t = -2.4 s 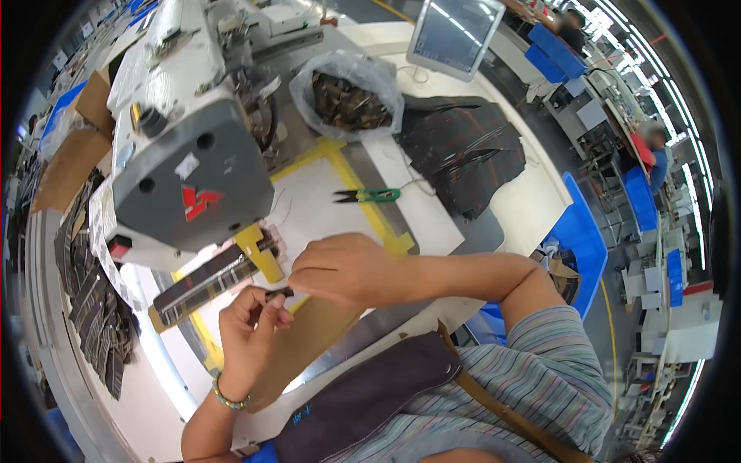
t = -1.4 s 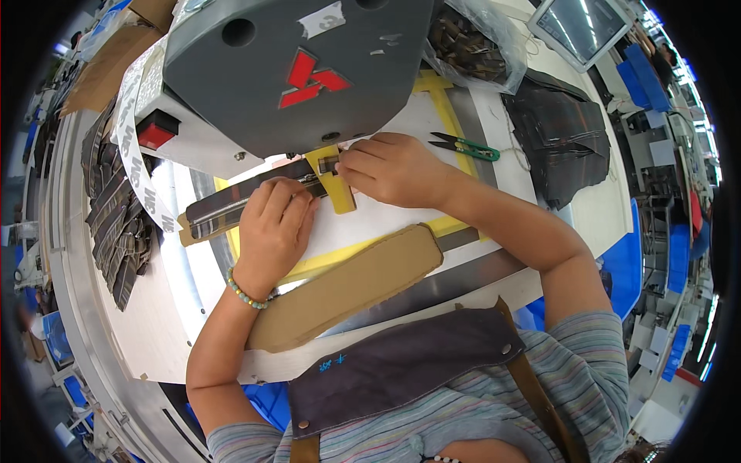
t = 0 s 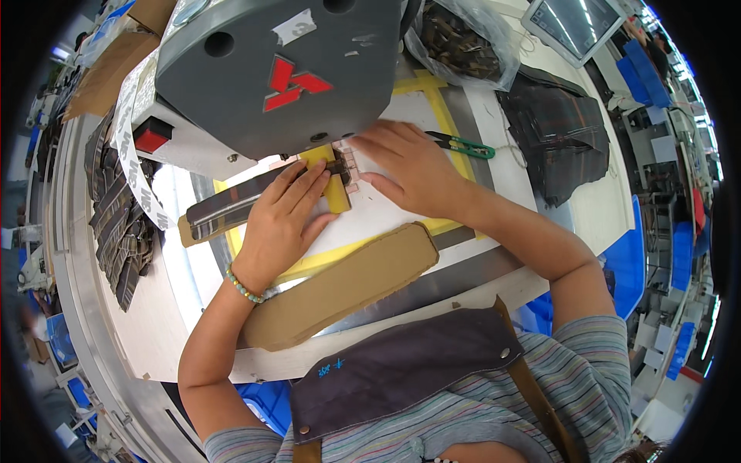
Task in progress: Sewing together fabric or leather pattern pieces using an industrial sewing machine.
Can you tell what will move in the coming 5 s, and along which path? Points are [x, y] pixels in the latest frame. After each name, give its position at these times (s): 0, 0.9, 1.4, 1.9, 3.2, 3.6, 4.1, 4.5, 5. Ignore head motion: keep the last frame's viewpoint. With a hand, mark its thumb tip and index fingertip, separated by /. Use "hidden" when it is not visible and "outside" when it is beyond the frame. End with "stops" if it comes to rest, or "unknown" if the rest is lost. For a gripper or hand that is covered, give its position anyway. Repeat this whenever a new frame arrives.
left hand: [327, 217]/[324, 177] [324, 193]/[323, 153] [324, 191]/[321, 150] [317, 207]/[323, 168] [319, 196]/[328, 167] [313, 193]/[323, 167] [307, 194]/[320, 167] stops
right hand: [366, 181]/[356, 145] [366, 154]/[355, 125] [361, 151]/[353, 125] [412, 155]/[404, 129] [544, 54]/[539, 42] unknown

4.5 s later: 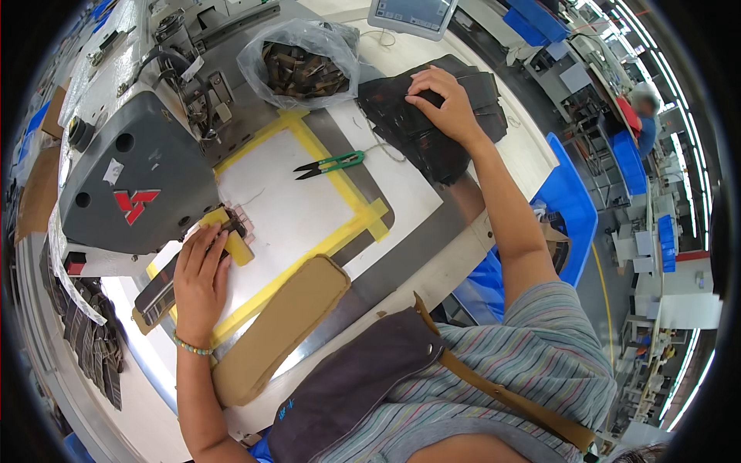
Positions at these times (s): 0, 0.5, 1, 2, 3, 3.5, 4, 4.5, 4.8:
stack of dark plaid fabric strips: [426, 120] [426, 120] [443, 110] [406, 112] [426, 113] [431, 121] [410, 124] [403, 125] [404, 119]
single dark plaid fabric strip: hidden hidden hidden hidden [486, 93] [508, 60] [412, 73] hidden hidden
clear plastic bag of buckles: [300, 67] [300, 67] [300, 67] [252, 68] [257, 64] stops
left hand: [222, 260]/[222, 234] [217, 262]/[218, 238] [410, 104]/[393, 68] [375, 82]/[361, 77] [407, 158]/[402, 94] [391, 141]/[384, 89] [295, 279]/[295, 243] [238, 256]/[237, 244] [229, 254]/[228, 245]
right hand: [408, 103]/[409, 95] [416, 92]/[414, 81] [464, 157]/[443, 127] [402, 158]/[374, 131] [492, 91]/[499, 88] [545, 3]/outside [460, 61]/[468, 45] [361, 102]/[354, 83] [372, 96]/[370, 84]

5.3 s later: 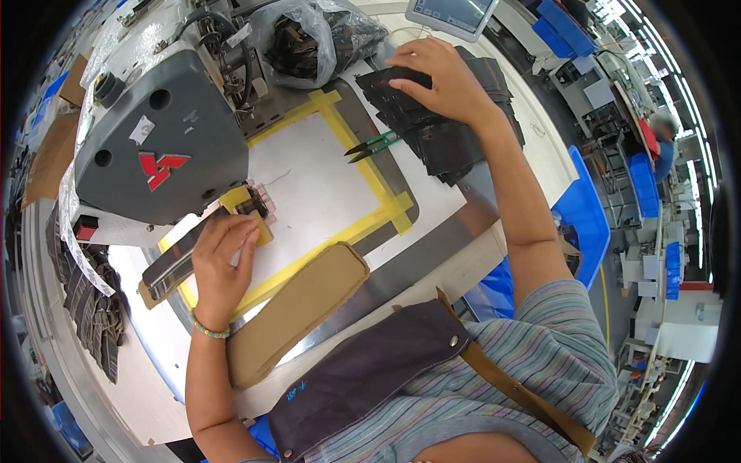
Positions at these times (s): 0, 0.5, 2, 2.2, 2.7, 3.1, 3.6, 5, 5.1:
stack of dark plaid fabric strips: [440, 116] [440, 113] [471, 130] stops
single dark plaid fabric strip: hidden hidden [512, 50] [454, 62] [361, 131] [359, 127] [366, 130] stops
clear plastic bag of buckles: [294, 45] [290, 43] [335, 82] stops
left hand: [254, 235]/[256, 222] [314, 98]/[319, 79] [257, 243]/[260, 217] [245, 241]/[245, 229] [270, 255]/[263, 206] [275, 254]/[268, 209] [272, 248]/[262, 209] [232, 240]/[242, 211] [231, 239]/[242, 210]
right hand: [397, 84]/[394, 65] [416, 93]/[410, 72] [534, 39]/[526, 37] [486, 45]/[481, 37] [279, 168]/[287, 166] [281, 169]/[287, 166] [282, 185]/[270, 183] [291, 203]/[271, 215] [291, 201]/[269, 215]

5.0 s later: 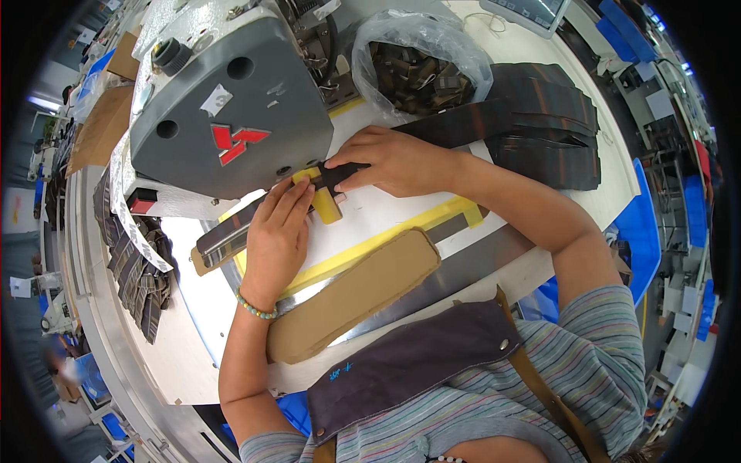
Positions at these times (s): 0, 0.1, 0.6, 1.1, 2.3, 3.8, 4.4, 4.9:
single dark plaid fabric strip: [440, 126] [443, 124] [437, 113] [429, 104] [440, 133] stops
left hand: [297, 216]/[310, 188] [296, 215]/[311, 186] [295, 208]/[305, 177] [278, 174]/[275, 165] [314, 183]/[306, 192] [313, 206]/[297, 176] [329, 223]/[320, 181] [340, 224]/[329, 177]
right hand: [362, 184]/[340, 194] [362, 182]/[338, 194] [358, 175]/[331, 181] [356, 155]/[338, 148] [366, 189]/[342, 187] [361, 195]/[339, 182] [362, 194]/[341, 182] [359, 154]/[355, 137]

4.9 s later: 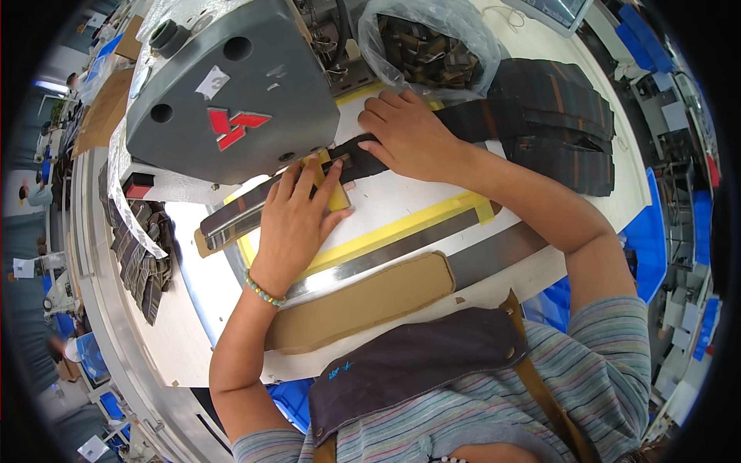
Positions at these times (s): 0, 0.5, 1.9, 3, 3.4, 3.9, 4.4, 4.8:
single dark plaid fabric strip: [454, 122] [453, 115] [450, 120] [445, 96] [441, 108] stops
left hand: [345, 213]/[336, 164] [346, 213]/[338, 164] [341, 212]/[318, 169] [327, 180]/[303, 157] [328, 192]/[307, 157] [321, 201]/[308, 160] [318, 201]/[303, 160] [291, 194]/[292, 165]
right hand: [367, 143]/[364, 125] [364, 143]/[360, 132] [369, 178]/[348, 169] [368, 147]/[353, 141] [360, 173]/[339, 163] [365, 165]/[346, 149] stops

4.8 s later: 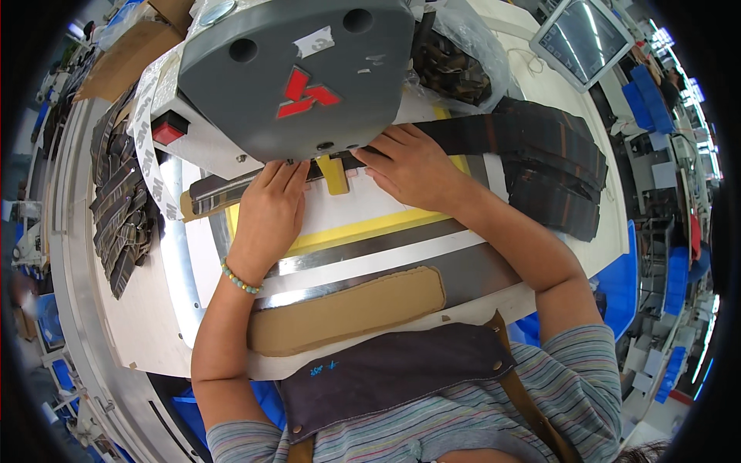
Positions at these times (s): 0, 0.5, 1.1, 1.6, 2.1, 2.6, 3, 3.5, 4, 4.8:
left hand: [297, 188]/[304, 158] [298, 189]/[306, 158] [308, 190]/[306, 161] stops
right hand: [372, 173]/[360, 153] [376, 171]/[363, 152] [373, 179]/[361, 154] [377, 180]/[362, 155] [376, 178]/[361, 153] [368, 191]/[360, 151] stops

